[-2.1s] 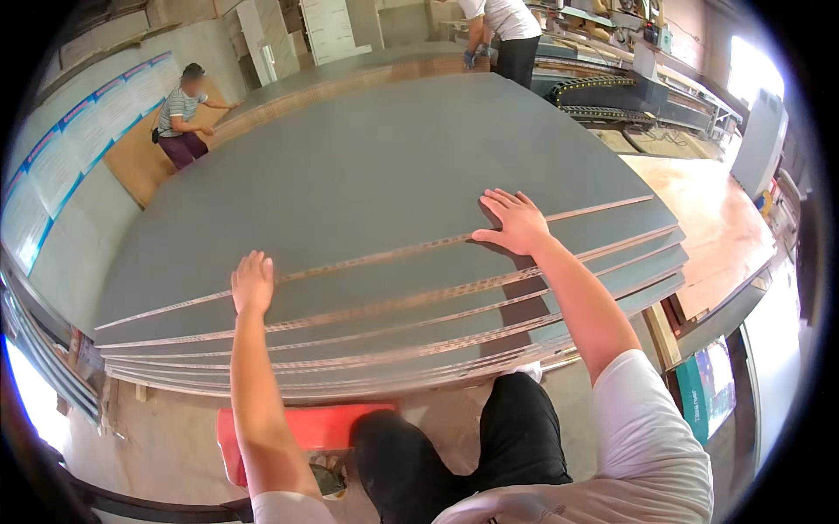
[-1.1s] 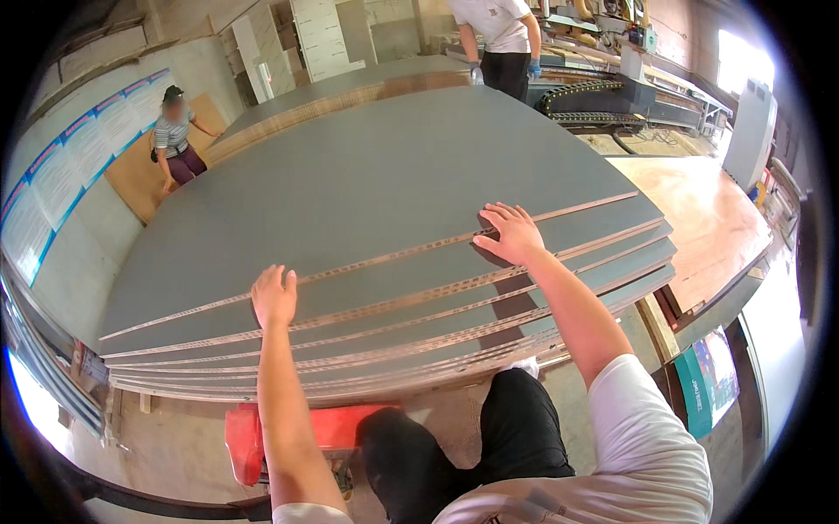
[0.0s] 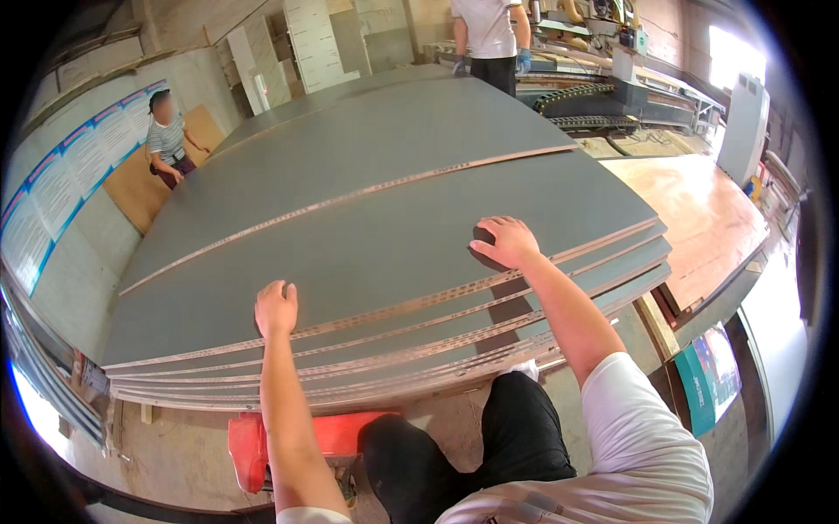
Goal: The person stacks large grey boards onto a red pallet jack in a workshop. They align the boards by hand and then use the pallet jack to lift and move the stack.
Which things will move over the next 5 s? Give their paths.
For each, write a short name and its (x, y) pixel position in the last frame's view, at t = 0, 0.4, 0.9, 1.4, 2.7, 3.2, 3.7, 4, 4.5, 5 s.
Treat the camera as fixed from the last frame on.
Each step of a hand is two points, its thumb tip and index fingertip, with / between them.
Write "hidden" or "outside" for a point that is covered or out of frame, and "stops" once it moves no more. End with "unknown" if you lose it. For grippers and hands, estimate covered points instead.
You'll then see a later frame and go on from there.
large grey board: (374, 246) (374, 246) (374, 246) (374, 246) (374, 246) (374, 246) (374, 246) (338, 202) (370, 178) (361, 181)
right hand: (475, 244)/(482, 224) (475, 243)/(482, 225) (476, 242)/(483, 225) (477, 242)/(484, 225) (476, 241)/(482, 225) (477, 241)/(484, 226) (477, 270)/(476, 233) (481, 292)/(475, 247) (443, 252)/(446, 219) (453, 252)/(461, 220)

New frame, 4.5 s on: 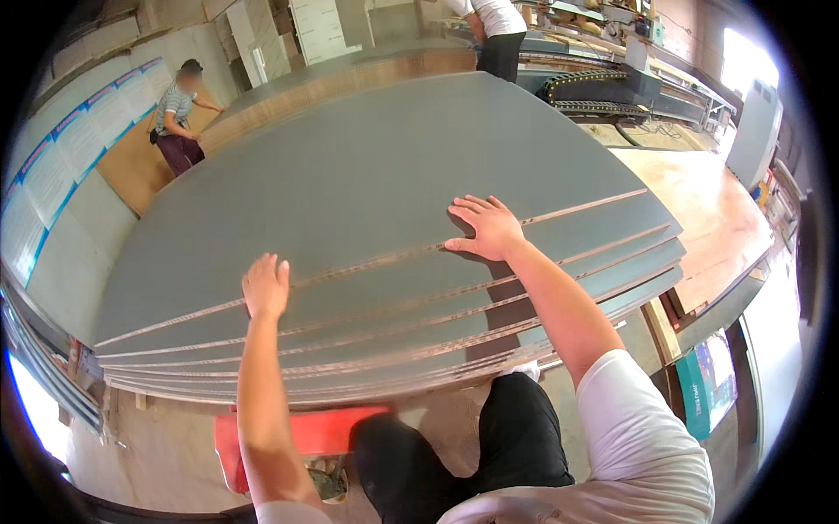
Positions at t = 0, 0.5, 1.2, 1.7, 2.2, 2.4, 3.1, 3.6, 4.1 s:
large grey board: (364, 164) (361, 164) (366, 160) (370, 159) (328, 63) stops
left hand: (284, 266)/(273, 257) (315, 274)/(300, 261) unknown
right hand: (449, 244)/(454, 206) (460, 244)/(470, 208) (488, 237)/(496, 213) (487, 238)/(495, 214) (490, 237)/(497, 218) (493, 236)/(500, 220) unknown

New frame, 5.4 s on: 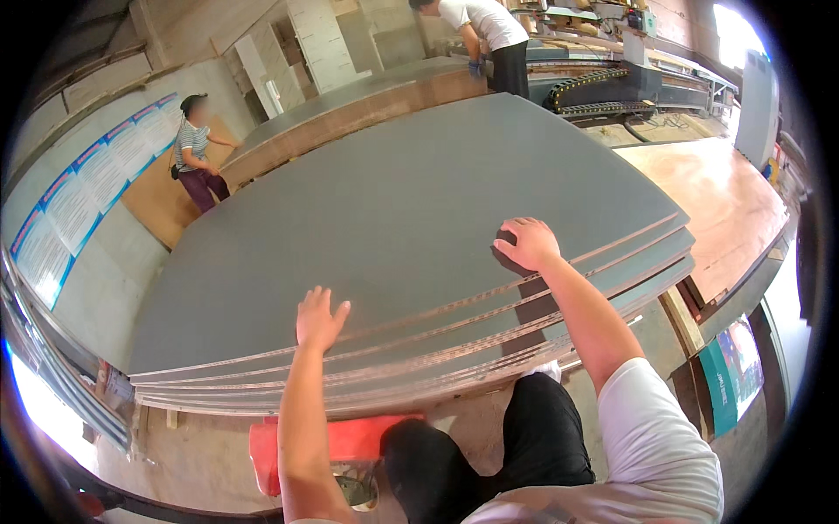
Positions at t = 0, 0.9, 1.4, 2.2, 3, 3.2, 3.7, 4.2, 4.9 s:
large grey board: (391, 210) (380, 216) (372, 204) (356, 205) (343, 93) stops
left hand: (342, 304)/(327, 290) (365, 336)/(348, 298) (358, 312)/(341, 280) (354, 301)/(338, 287) (348, 303)/(339, 294) stops
right hand: (499, 244)/(506, 229) (502, 296)/(499, 247) (482, 272)/(479, 229) (506, 261)/(508, 233) (509, 253)/(514, 237) stops

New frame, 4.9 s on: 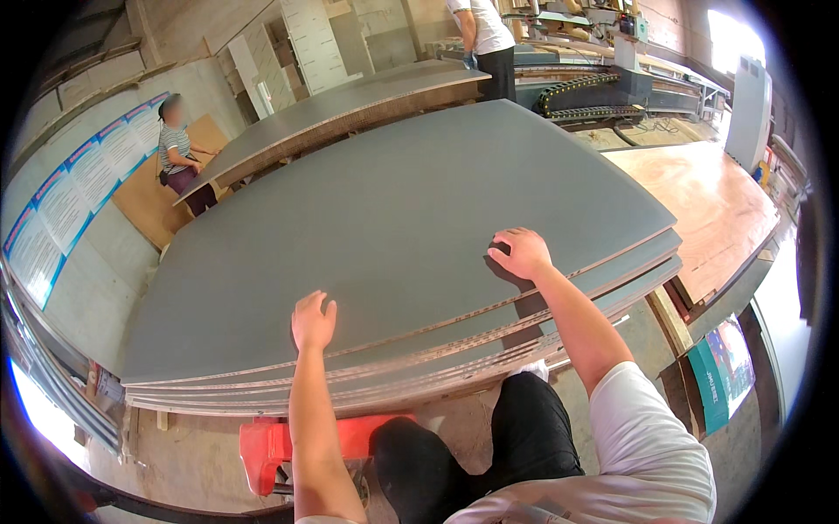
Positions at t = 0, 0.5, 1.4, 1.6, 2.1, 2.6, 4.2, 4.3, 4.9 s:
large grey board: (384, 220) (384, 220) (384, 220) (384, 220) (384, 220) (333, 246) (311, 106) stops
right hand: (494, 251)/(499, 242) (494, 250)/(500, 242) (493, 251)/(499, 241) (494, 251)/(500, 241) (489, 272)/(493, 240) (504, 311)/(497, 259) (497, 285)/(495, 259) stops

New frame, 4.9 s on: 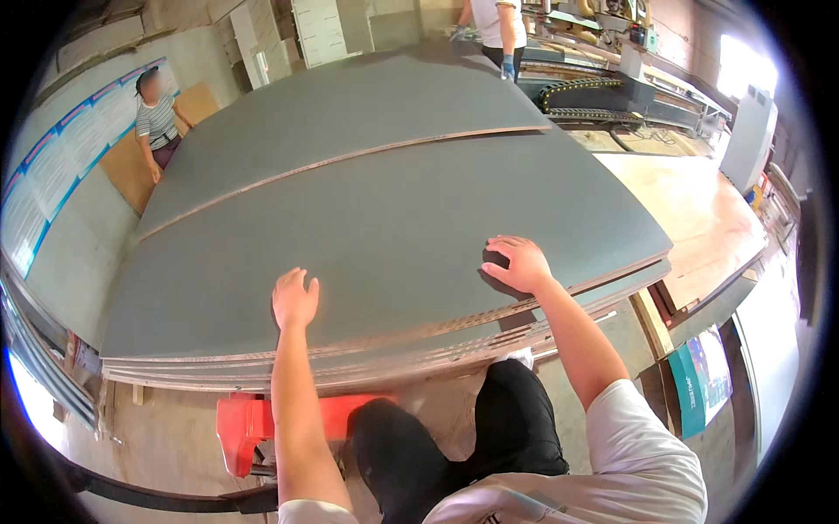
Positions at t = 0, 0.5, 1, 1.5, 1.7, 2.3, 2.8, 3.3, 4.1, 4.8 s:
large grey board: (374, 229) (374, 229) (374, 229) (374, 229) (374, 229) (374, 229) (374, 229) (330, 209) (323, 190) (291, 199)
left hand: (313, 281)/(303, 272) (314, 281)/(303, 273) (315, 280)/(305, 271) (316, 282)/(305, 273) (318, 292)/(306, 279) (305, 310)/(296, 301) (312, 313)/(302, 301) (320, 321)/(309, 303) (298, 288)/(292, 274) (333, 295)/(312, 278)
right hand: (488, 266)/(491, 248) (489, 266)/(492, 248) (491, 265)/(493, 247) (493, 262)/(495, 246) (490, 261)/(493, 247) (493, 262)/(496, 249) (490, 269)/(495, 250) (475, 319)/(478, 266) (443, 289)/(447, 246) (442, 276)/(445, 246)

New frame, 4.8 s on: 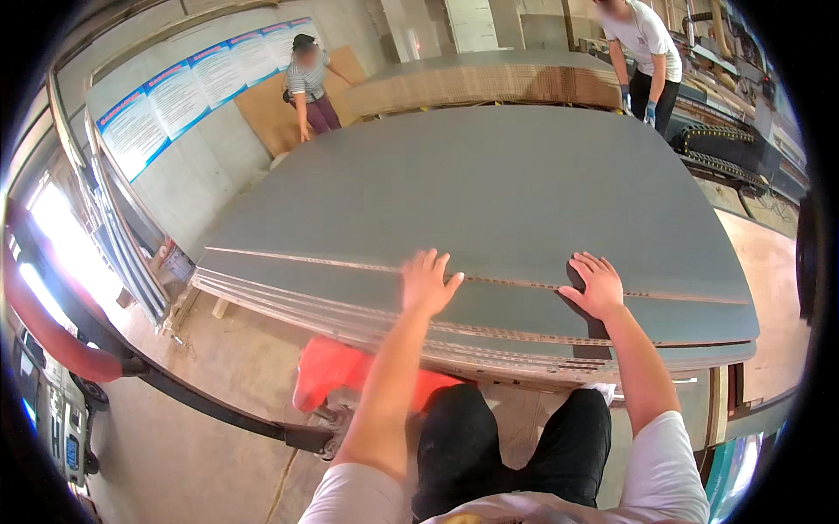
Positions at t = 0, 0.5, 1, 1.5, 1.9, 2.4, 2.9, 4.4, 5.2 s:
large grey board: (478, 177) (489, 68) stops
large grey board: (485, 305) (485, 305) (485, 305) (485, 305) (485, 305) (485, 305) (485, 305) (476, 199) (500, 184)
left hand: (459, 276)/(443, 254) (456, 273)/(441, 253) (452, 276)/(439, 258) (446, 276)/(435, 260) (448, 276)/(437, 260) (449, 275)/(438, 260) (448, 277)/(437, 260) (451, 306)/(446, 278) (454, 279)/(442, 260)
right hand: (564, 288)/(574, 261) (627, 288)/(636, 267) (624, 289)/(632, 276) (625, 287)/(632, 278) (628, 287)/(634, 277) (630, 287)/(635, 279) (628, 289)/(634, 278) (606, 351)/(620, 294) (589, 299)/(607, 266)

